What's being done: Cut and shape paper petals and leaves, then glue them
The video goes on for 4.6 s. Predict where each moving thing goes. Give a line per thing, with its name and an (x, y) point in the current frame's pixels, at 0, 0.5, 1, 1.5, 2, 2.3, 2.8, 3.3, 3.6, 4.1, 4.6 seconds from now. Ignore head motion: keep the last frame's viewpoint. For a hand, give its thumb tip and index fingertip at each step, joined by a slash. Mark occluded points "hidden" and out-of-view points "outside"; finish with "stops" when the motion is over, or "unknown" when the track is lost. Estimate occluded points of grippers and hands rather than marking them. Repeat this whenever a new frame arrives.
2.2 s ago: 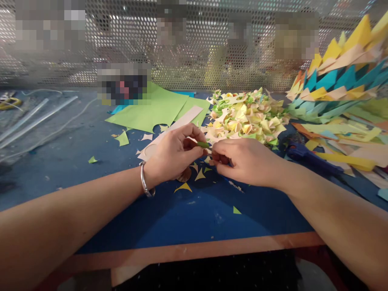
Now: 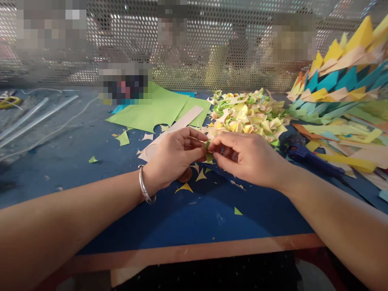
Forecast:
left hand: (208, 153)/(207, 143) (208, 154)/(208, 143) (210, 148)/(208, 144) (208, 151)/(207, 144) (206, 150)/(207, 141) (207, 149)/(207, 141) (209, 153)/(206, 139) (217, 153)/(209, 141) (213, 149)/(208, 150) (208, 145)/(206, 148) (210, 146)/(205, 152)
right hand: (217, 156)/(212, 157) (216, 153)/(212, 156) (216, 155)/(213, 156) (213, 158)/(215, 155) (210, 159)/(212, 156) (209, 158)/(213, 155) (209, 158)/(208, 143) (211, 153)/(218, 150) (210, 149)/(217, 150) (207, 153)/(212, 147) (210, 152)/(210, 151)

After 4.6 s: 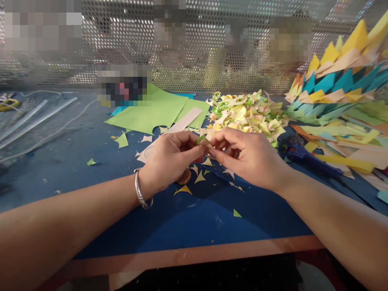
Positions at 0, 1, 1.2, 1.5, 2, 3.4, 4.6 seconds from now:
small green and cream paper leaf: (204, 141) (208, 142) (209, 141) (208, 141) (208, 142) (213, 146) (207, 149)
left hand: (209, 148)/(204, 154) (209, 147)/(201, 149) (211, 147)/(202, 148) (209, 148)/(200, 148) (210, 149)/(201, 148) (207, 155)/(211, 156) (199, 157)/(201, 157)
right hand: (209, 154)/(209, 153) (211, 149)/(218, 157) (212, 149)/(219, 157) (210, 149)/(219, 157) (210, 149)/(219, 157) (209, 146)/(220, 155) (269, 153)/(270, 155)

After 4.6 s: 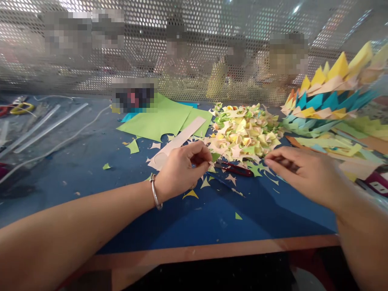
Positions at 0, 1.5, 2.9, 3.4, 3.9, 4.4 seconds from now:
small green and cream paper leaf: (214, 158) (216, 160) (222, 164) stops
left hand: (207, 165)/(209, 165) (210, 166)/(210, 166) (215, 171)/(214, 170) stops

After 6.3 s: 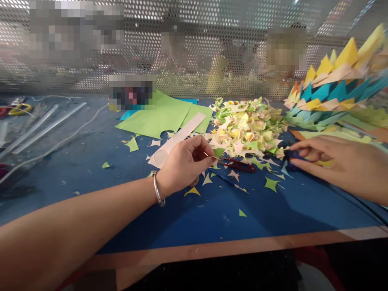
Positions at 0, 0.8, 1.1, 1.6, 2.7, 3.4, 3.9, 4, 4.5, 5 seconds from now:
left hand: (216, 161)/(208, 158) (216, 163)/(210, 153) (216, 163)/(212, 148) (218, 165)/(215, 149) (218, 165)/(216, 155) (216, 162)/(215, 159) (214, 160)/(214, 156) (215, 158)/(215, 154) (219, 157)/(217, 150) (218, 157)/(216, 151)
right hand: (289, 160)/(291, 153) (221, 159)/(220, 161) (220, 159)/(222, 164) (220, 160)/(224, 164) (222, 162)/(224, 165) (222, 162)/(224, 164) (220, 164)/(221, 161) (220, 164)/(220, 162) (219, 166)/(219, 159) (221, 163)/(222, 160)

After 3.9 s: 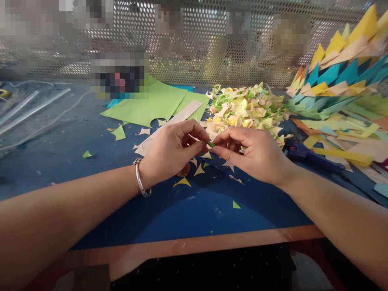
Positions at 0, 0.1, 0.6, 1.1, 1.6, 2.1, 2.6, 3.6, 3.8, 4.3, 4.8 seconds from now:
left hand: (206, 147)/(206, 143) (207, 146)/(206, 141) (211, 144)/(209, 137) (211, 143)/(208, 138) (212, 147)/(207, 142) (214, 147)/(209, 143) (210, 147)/(210, 143) (210, 146)/(209, 143) (209, 145)/(208, 141) (211, 146)/(204, 132) (212, 146)/(205, 136)

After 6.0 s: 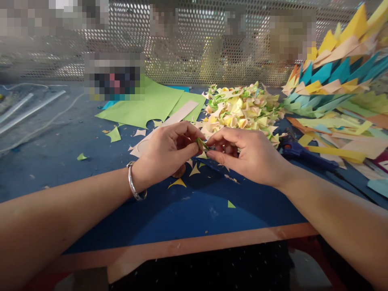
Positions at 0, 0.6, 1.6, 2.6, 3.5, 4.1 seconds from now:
left hand: (203, 148)/(202, 144) (197, 148)/(201, 145) (200, 145)/(195, 138) (195, 147)/(196, 140) (199, 146)/(195, 141) (199, 144)/(195, 141)
right hand: (208, 156)/(208, 152) (207, 155)/(207, 150) (205, 155)/(207, 150) (206, 157)/(208, 154) (210, 150)/(213, 155) (221, 145)/(224, 153)

